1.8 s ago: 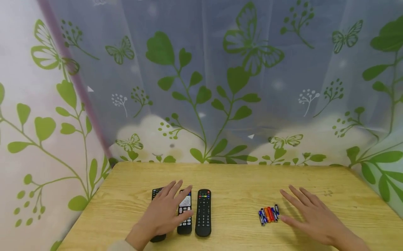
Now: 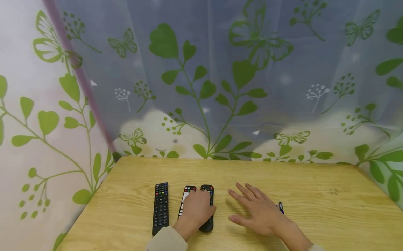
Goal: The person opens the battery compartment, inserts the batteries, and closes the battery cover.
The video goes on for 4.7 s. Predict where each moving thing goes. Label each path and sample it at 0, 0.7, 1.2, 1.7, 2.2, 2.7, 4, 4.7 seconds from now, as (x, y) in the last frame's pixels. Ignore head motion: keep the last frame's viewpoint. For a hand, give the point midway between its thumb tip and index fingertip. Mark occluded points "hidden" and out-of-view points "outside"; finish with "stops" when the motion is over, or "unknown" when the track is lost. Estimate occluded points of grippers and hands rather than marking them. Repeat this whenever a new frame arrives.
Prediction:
black rounded remote control: (207, 208) (205, 210) (204, 209) (212, 198) (217, 195) (218, 193) (218, 195) (220, 198)
left hand: (209, 201) (210, 200) (210, 199) (214, 188) (217, 183) (218, 179) (220, 173) (223, 177)

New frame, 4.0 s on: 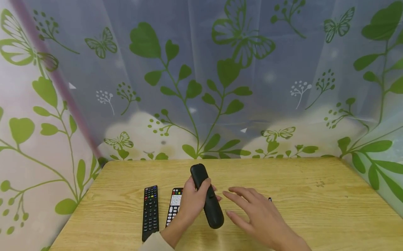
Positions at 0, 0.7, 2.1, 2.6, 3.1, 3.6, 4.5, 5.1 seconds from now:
black rounded remote control: (207, 196) (209, 199) (212, 206) (212, 207) (213, 208) (211, 204) stops
black battery cover: (213, 213) (216, 216) (216, 220) (216, 220) (217, 221) (217, 217) (218, 219) (217, 222)
left hand: (209, 173) (212, 177) (213, 183) (214, 183) (214, 184) (212, 181) (213, 179) (216, 182)
right hand: (224, 199) (212, 206) (210, 212) (211, 214) (211, 213) (214, 207) (214, 204) (210, 206)

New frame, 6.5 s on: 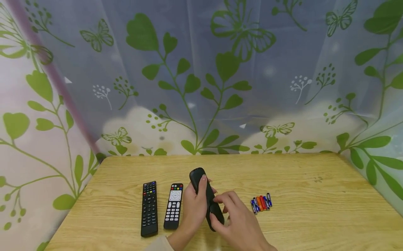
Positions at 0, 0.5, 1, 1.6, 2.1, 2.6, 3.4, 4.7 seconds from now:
black battery cover: (216, 213) (215, 215) (219, 212) (264, 183) (291, 182) (303, 188) (303, 193) (305, 198)
right hand: (211, 205) (211, 208) (216, 205) (259, 178) (284, 175) (294, 182) (295, 188) (250, 195)

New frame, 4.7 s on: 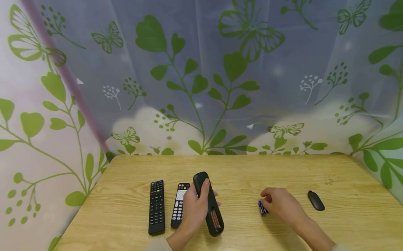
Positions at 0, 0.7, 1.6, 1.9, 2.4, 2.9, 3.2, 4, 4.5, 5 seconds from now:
blue and silver battery: (261, 209) (254, 204) (238, 203) (225, 212) (218, 219) (217, 222) (213, 216) stops
left hand: (210, 178) (209, 179) (209, 179) (208, 179) (208, 181) (208, 180) (204, 176) (201, 175) stops
right hand: (258, 196) (252, 205) (233, 197) (221, 204) (215, 213) (213, 214) (210, 212) (215, 212) (254, 196) (257, 202)

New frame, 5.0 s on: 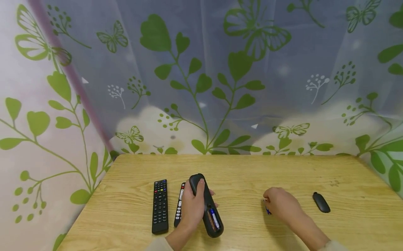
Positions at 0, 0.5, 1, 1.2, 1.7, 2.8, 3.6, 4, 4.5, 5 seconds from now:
black rounded remote control: (207, 205) (207, 206) (208, 206) (209, 207) stops
blue and silver battery: (215, 219) (216, 221) (216, 221) (218, 221) (217, 218) (221, 222) (220, 220) (221, 220) (222, 223) (222, 224)
blue and silver battery: (267, 208) (259, 202) (254, 201) (246, 206) (224, 223) (219, 228) (217, 223) (218, 222) (219, 225) (219, 227)
left hand: (202, 175) (203, 177) (204, 177) (205, 178) (206, 177) (208, 181) (205, 176) (207, 177) stops
right hand: (261, 202) (256, 202) (249, 199) (240, 202) (219, 219) (216, 227) (220, 219) (220, 219) (220, 221) (242, 211)

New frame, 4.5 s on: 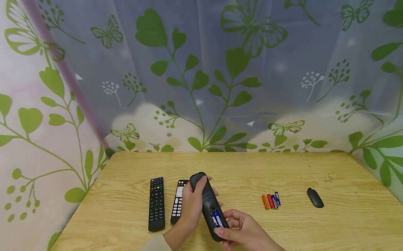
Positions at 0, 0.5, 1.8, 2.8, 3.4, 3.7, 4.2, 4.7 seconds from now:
black battery cover: (315, 197) (315, 197) (312, 196) (289, 195) (237, 208) (222, 213) (218, 217) (217, 218)
right hand: (217, 217) (239, 208) (301, 190) (279, 187) (230, 198) (216, 206) (212, 210) (210, 210)

